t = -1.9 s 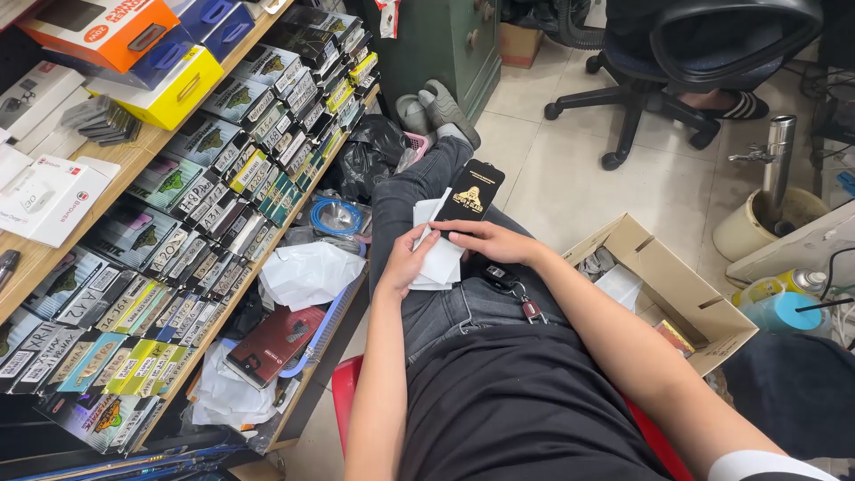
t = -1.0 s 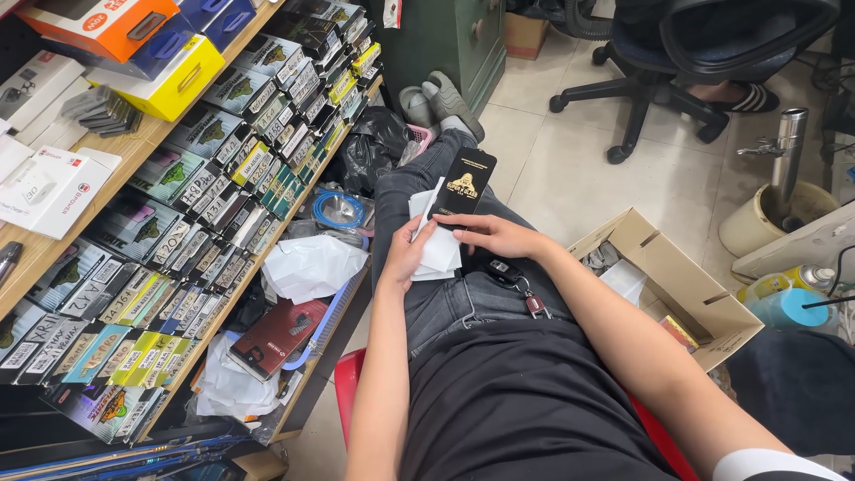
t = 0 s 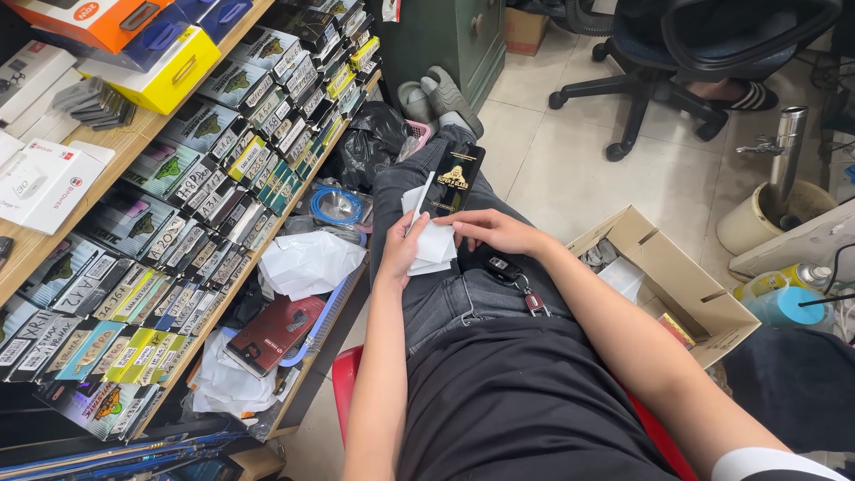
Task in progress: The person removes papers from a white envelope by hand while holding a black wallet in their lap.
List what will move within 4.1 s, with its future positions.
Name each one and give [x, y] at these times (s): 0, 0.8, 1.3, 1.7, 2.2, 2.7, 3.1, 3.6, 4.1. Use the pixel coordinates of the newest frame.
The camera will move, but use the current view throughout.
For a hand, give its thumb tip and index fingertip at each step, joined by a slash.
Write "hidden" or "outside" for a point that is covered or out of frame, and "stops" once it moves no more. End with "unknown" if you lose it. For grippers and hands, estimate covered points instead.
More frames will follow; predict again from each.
black screen protector with gold logo: [454, 179] [457, 185] [452, 177] [466, 190] [461, 182] [470, 195] [471, 188] [473, 197] [460, 183]
white paper sleeve: [419, 203] [423, 205] [419, 201] [431, 207] [425, 205] [436, 210] [432, 208] [437, 210] [425, 205]
left hand: [429, 215]/[431, 211] [433, 214]/[436, 211] [429, 214]/[431, 211] [440, 219]/[442, 215] [434, 216]/[437, 212] [445, 223]/[446, 218] [440, 221]/[442, 216] [447, 223]/[448, 217] [434, 216]/[435, 210]
right hand: [456, 226]/[438, 223] [477, 189]/[464, 178] [461, 213]/[447, 220] [491, 174]/[489, 151] [452, 221]/[433, 204] [486, 175]/[487, 152] [453, 217]/[439, 195] [474, 187]/[475, 158] [448, 232]/[430, 210]

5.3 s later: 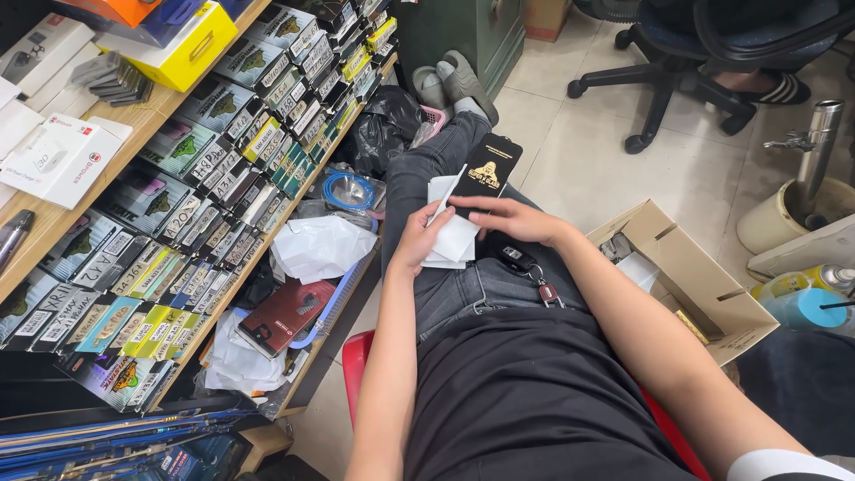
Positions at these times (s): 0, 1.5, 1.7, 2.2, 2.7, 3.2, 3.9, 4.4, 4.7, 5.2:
right hand: [468, 218]/[451, 201] [489, 182]/[485, 153] [474, 211]/[455, 190] [485, 191]/[470, 195] [509, 165]/[515, 136] [468, 217]/[450, 191] [503, 168]/[509, 138] [468, 215]/[451, 205] [496, 173]/[491, 149] [466, 219]/[448, 204]

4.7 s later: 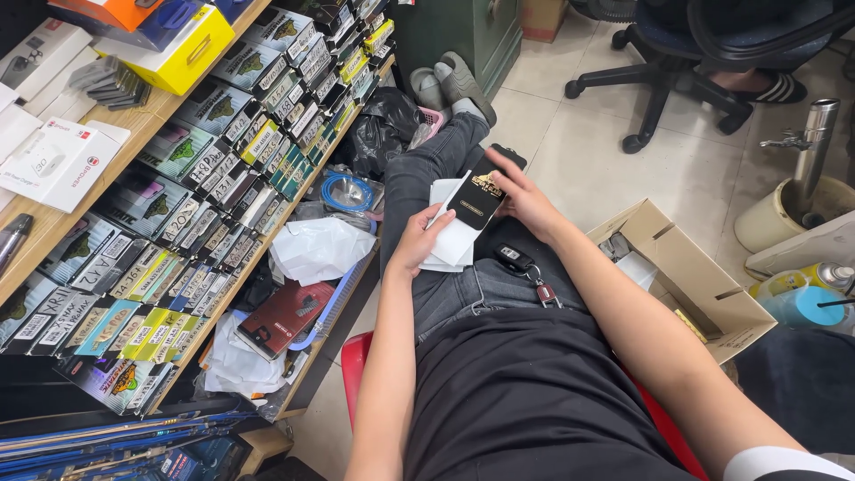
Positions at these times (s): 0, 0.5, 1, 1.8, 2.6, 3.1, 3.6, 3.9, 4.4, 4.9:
black screen protector with gold logo: [485, 187] [485, 179] [484, 183] [472, 193] [495, 160] [485, 174] [481, 185] [474, 194] hidden hidden
white paper sleeve: [449, 200] [446, 198] [448, 199] [455, 246] [455, 247] [456, 247] [455, 250] [454, 248] [451, 248] [519, 179]
stack of white paper sleeves: [450, 239] [450, 238] [450, 239] [437, 204] [442, 195] [441, 194] [442, 194] [441, 193] [448, 191] [449, 221]
left hand: [457, 213]/[458, 207] [453, 211]/[456, 205] [456, 212]/[458, 206] [446, 197]/[462, 203] [462, 210]/[459, 221] [457, 206]/[457, 218] [459, 209]/[460, 218] [457, 208]/[461, 217] [451, 205]/[453, 218] [435, 201]/[458, 214]
right hand: [493, 173]/[488, 150] [464, 220]/[446, 205] [511, 159]/[526, 141] [469, 196]/[471, 199] [497, 167]/[499, 168] [487, 179]/[487, 182] [495, 182]/[504, 152] [490, 180]/[485, 177] [473, 208]/[470, 206] [558, 159]/[559, 149]

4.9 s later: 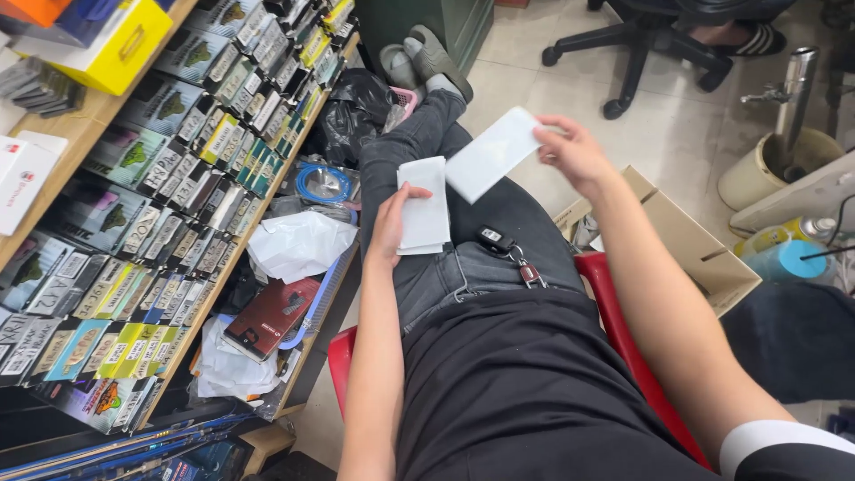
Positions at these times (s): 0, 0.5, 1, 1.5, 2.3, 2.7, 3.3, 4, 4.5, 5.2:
white paper sleeve: [494, 155] [635, 231] [623, 266] hidden hidden hidden hidden hidden hidden hidden
stack of white paper sleeves: [423, 206] [429, 209] [429, 210] [429, 208] [420, 218] [423, 226] stops
white paper sleeve: hidden hidden hidden hidden [436, 209] [451, 194] [447, 200] [450, 204] [449, 198] [441, 190]
black screen protector with gold logo: hidden hidden hidden hidden hidden hidden hidden hidden [487, 146] [514, 134]
left hand: [407, 186]/[433, 197] [413, 188]/[439, 201] [414, 191]/[440, 204] [414, 188]/[438, 202] [432, 207]/[436, 189] [437, 203]/[431, 175] [441, 212]/[438, 193] [446, 213]/[442, 199] [442, 207]/[439, 195] [433, 197]/[432, 189]
right hand: [533, 131]/[533, 120] [668, 237]/[670, 235] [626, 282]/[624, 287] [607, 266]/[609, 265] [454, 158]/[455, 154] [473, 165]/[472, 152] [479, 151]/[467, 153] [474, 162]/[470, 164] [479, 154]/[481, 167] [544, 111]/[533, 129]

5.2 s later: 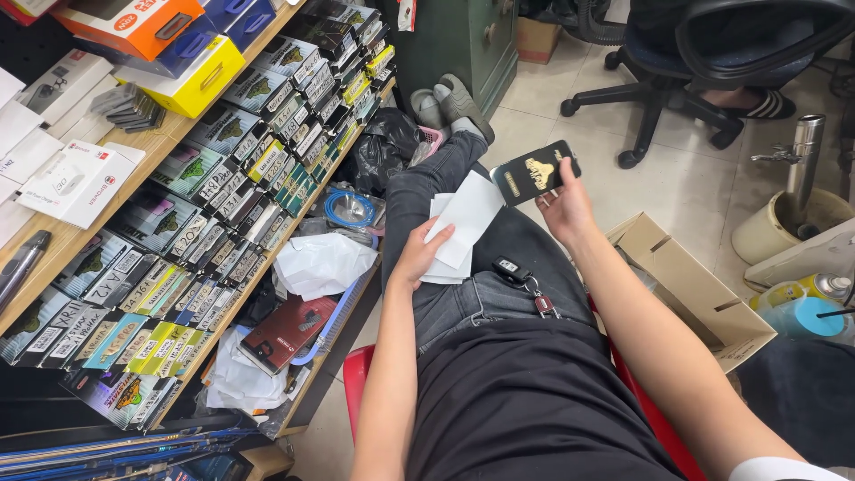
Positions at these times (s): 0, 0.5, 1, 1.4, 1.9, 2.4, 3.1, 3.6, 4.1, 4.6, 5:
white paper sleeve: [465, 219] [459, 241] [454, 237] [448, 232] [451, 236] [450, 236] [444, 233] stops
black screen protector with gold logo: [536, 172] [488, 203] [479, 197] [479, 194] [481, 199] [480, 198] [476, 193] [473, 192] [473, 189] [469, 189] [467, 186]
right hand: [565, 154]/[554, 169] [504, 186]/[508, 196] [486, 204]/[478, 175] [469, 214]/[449, 198] [476, 199]/[467, 177] [478, 203]/[466, 183] [463, 235]/[446, 218] [484, 199]/[481, 163] [481, 204]/[465, 192] [474, 218]/[460, 195] [469, 237]/[451, 228]

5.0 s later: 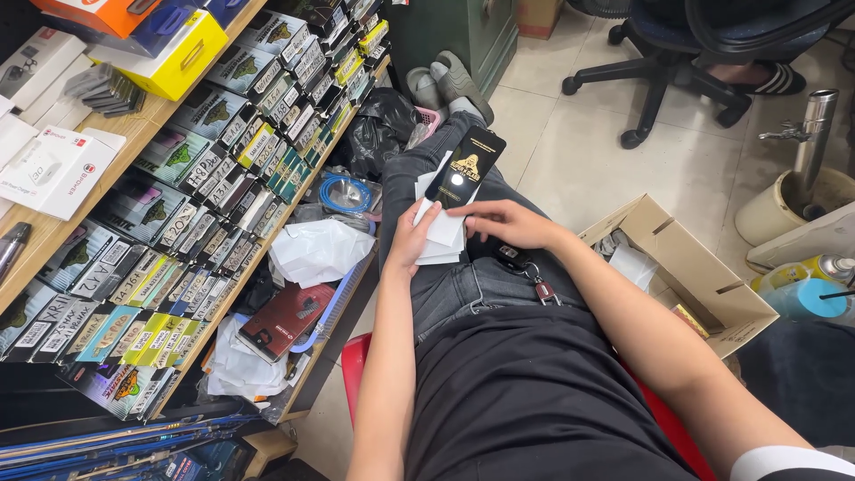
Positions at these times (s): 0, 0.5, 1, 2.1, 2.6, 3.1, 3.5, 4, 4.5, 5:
black screen protector with gold logo: [465, 170] [474, 179] [478, 179] [479, 182] [477, 178] [474, 180] [472, 176] [467, 170] [472, 177] [466, 172]
right hand: [468, 222]/[449, 213] [493, 180]/[504, 143] [463, 205]/[445, 186] [482, 183]/[475, 153] [457, 220]/[439, 201] [497, 172]/[502, 141] [465, 205]/[448, 184] [467, 217]/[450, 214] [500, 173]/[508, 139] [466, 232]/[449, 219]

